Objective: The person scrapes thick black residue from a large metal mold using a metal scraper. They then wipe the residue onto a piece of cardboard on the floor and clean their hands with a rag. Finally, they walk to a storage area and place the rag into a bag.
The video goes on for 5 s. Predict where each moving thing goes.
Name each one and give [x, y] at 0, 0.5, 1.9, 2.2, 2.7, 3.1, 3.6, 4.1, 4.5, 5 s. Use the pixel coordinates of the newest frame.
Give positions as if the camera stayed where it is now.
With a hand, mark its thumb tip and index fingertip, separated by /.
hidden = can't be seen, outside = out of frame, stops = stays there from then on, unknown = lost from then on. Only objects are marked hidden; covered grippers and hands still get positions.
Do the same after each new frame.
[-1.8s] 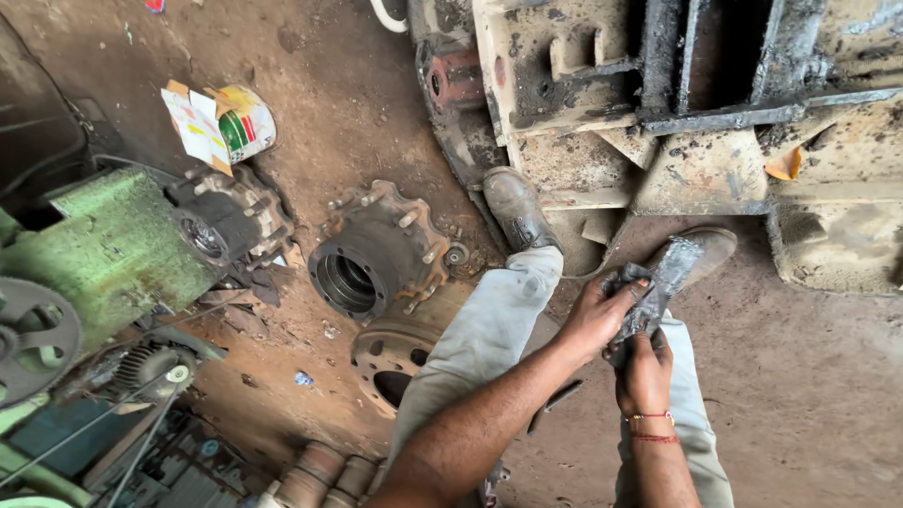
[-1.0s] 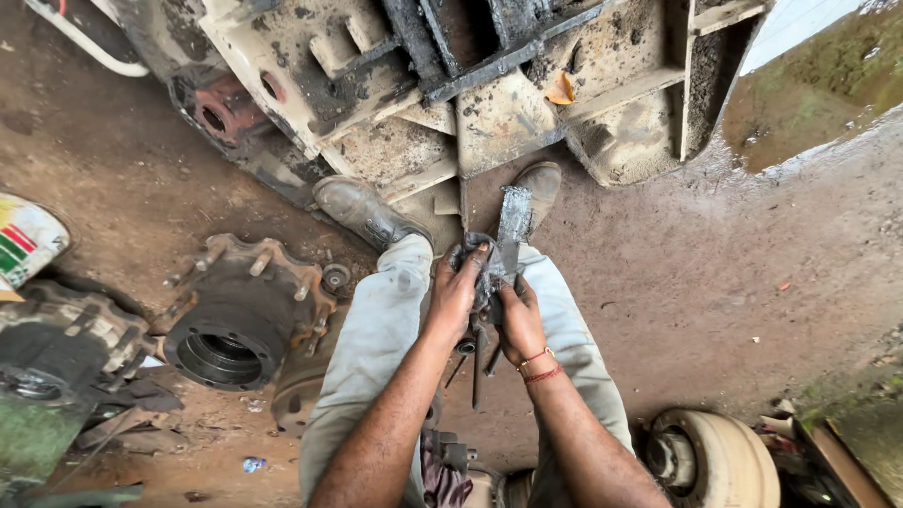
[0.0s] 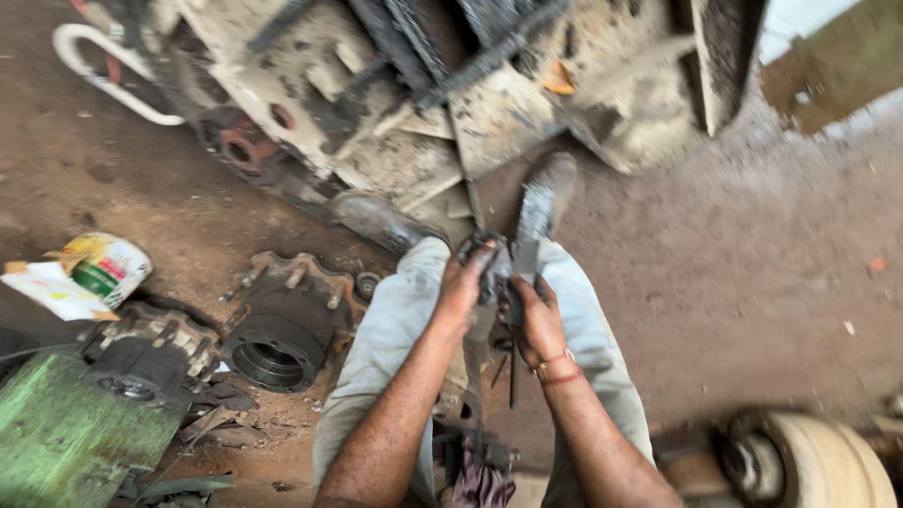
flat metal scraper: [528, 243] [528, 243] [527, 250] [571, 259] [844, 388] outside outside outside outside outside
greasy dark rag: [487, 264] [489, 260] [483, 261] [411, 312] outside outside outside outside outside outside
left hand: [490, 245]/[496, 239] [488, 241]/[497, 238] [483, 243]/[489, 237] [412, 289]/[419, 290] outside/[265, 495] outside outside [48, 505]/[77, 485] outside outside
right hand: [517, 279]/[513, 276] [518, 276]/[512, 275] [517, 277]/[511, 277] [561, 298]/[561, 297] [797, 421]/[794, 412] outside outside outside outside outside

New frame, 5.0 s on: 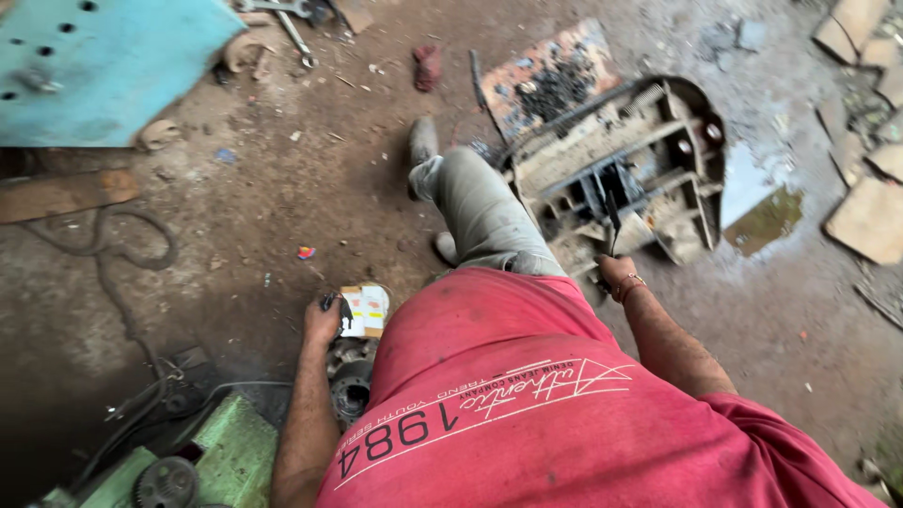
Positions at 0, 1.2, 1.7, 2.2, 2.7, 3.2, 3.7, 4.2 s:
flat metal scraper: [614, 233] [444, 281] [393, 274] [507, 208] [528, 213] [487, 180] [472, 107] [482, 100]
greasy dark rag: [336, 306] outside outside outside outside outside [480, 49] [466, 60]
thin dark metal bar: [477, 80] [477, 80] [477, 80] [477, 80] [477, 80] [477, 80] [477, 80] [467, 100]
left hand: [342, 290]/[337, 294] outside outside outside outside outside [475, 57]/[480, 59] [464, 82]/[462, 80]
right hand: [595, 253]/[598, 262] [415, 257]/[407, 266] [365, 254]/[355, 260] [475, 200]/[469, 209] [493, 201]/[487, 208] [477, 146]/[466, 149] [464, 81]/[457, 82] [468, 80]/[463, 82]

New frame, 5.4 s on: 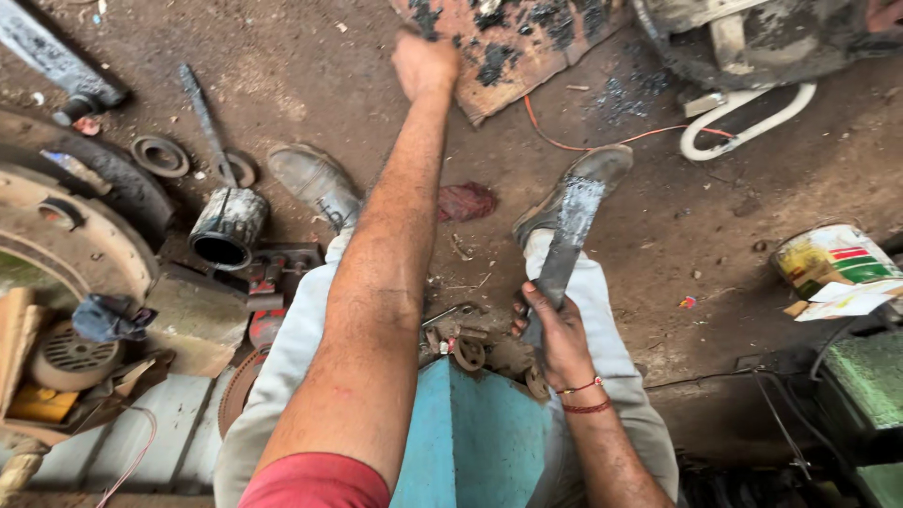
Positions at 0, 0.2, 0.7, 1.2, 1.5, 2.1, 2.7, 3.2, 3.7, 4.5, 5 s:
flat metal scraper: [564, 251] [572, 252] [573, 245] [562, 241] [545, 236] [570, 21] outside outside outside outside [451, 47]
greasy dark rag: [420, 34] [409, 43] [395, 62] [396, 115] [417, 301] [390, 282] [341, 279] [335, 269] [337, 270] [367, 273] [374, 271]
left hand: [441, 37]/[416, 34] [429, 43]/[407, 36] [412, 68]/[394, 62] [410, 117]/[397, 107] [427, 290]/[425, 280] [403, 277]/[412, 276] [348, 273]/[357, 262] [337, 263]/[349, 256] [341, 266]/[353, 258] [372, 269]/[383, 264] [380, 275]/[388, 272]
right hand: [529, 288]/[526, 293] [536, 286]/[532, 291] [538, 282]/[534, 286] [531, 275]/[526, 281] [520, 269]/[516, 279] [556, 73]/[573, 72] outside outside outside [438, 51]/[461, 29] [450, 77]/[473, 73]

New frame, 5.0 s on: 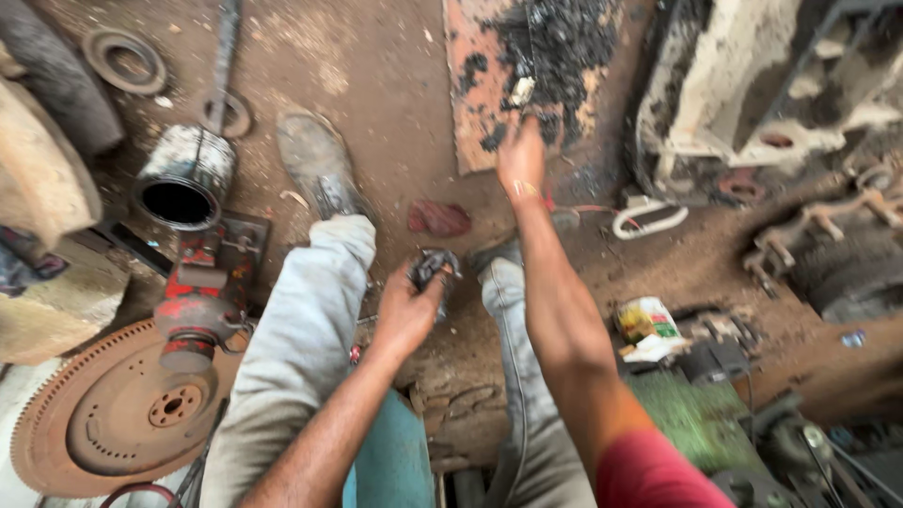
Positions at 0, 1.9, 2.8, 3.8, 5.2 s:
flat metal scraper: [523, 99] hidden hidden [579, 177] [620, 105]
greasy dark rag: [435, 271] [447, 282] [450, 283] [457, 284] [465, 290]
left hand: [445, 276]/[444, 274] [459, 281]/[462, 276] [461, 280]/[463, 276] [469, 284]/[470, 283] [481, 288]/[482, 284]

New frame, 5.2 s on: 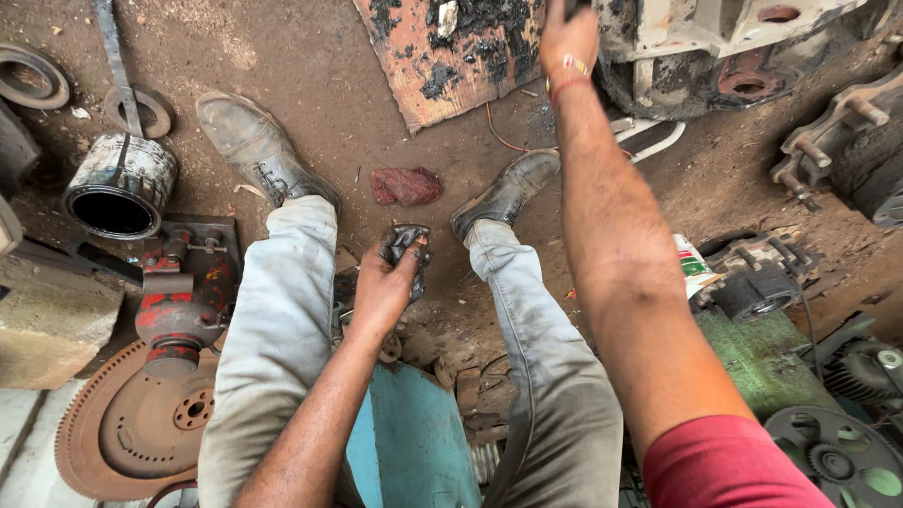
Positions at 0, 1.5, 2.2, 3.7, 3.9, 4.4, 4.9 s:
flat metal scraper: [570, 8] [536, 97] [560, 197] [583, 199] [579, 197] [580, 202] [761, 328]
greasy dark rag: [406, 250] [416, 258] [410, 249] [353, 199] [349, 221] [353, 216] [330, 483]
cardboard sheet with black residue: [451, 40] [451, 40] [451, 40] [360, 67] [339, 96] [365, 101] [365, 101]
left hand: [422, 245]/[425, 240] [430, 251]/[432, 245] [429, 249]/[427, 243] [369, 195]/[345, 190] [365, 217]/[342, 218] [369, 218]/[353, 209] [361, 472]/[324, 448]
right hand: outside/[575, 10] [522, 120]/[518, 132] [536, 234]/[530, 248] [557, 232]/[546, 237] [555, 232]/[544, 238] [545, 235]/[532, 239] [675, 328]/[660, 306]

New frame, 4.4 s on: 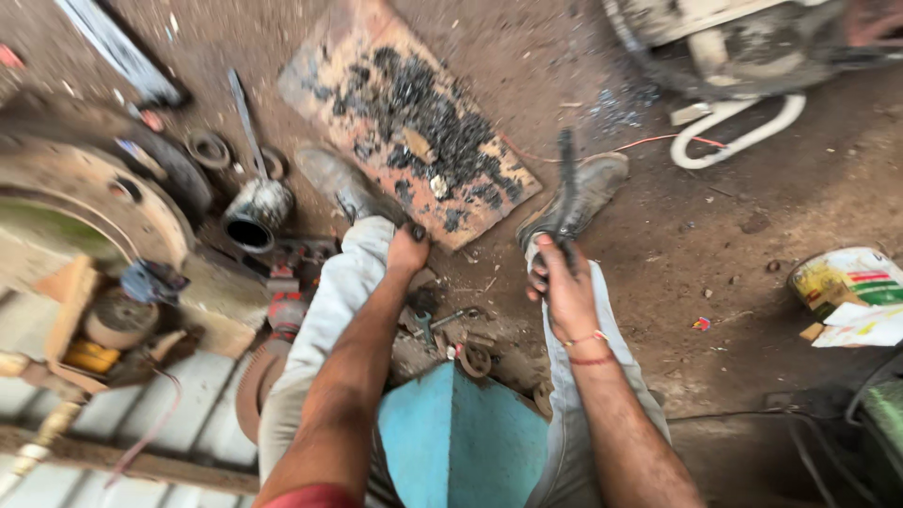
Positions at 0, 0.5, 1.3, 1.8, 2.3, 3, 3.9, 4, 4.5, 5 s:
flat metal scraper: [564, 202] [798, 367] outside outside outside outside outside outside stops
greasy dark rag: [415, 233] [309, 444] outside outside outside outside outside outside outside outside
left hand: [427, 234]/[417, 227] [325, 438]/[315, 416] outside outside outside outside outside outside outside outside
right hand: [544, 239]/[539, 246] [696, 351]/[697, 325] outside outside outside outside outside outside outside outside

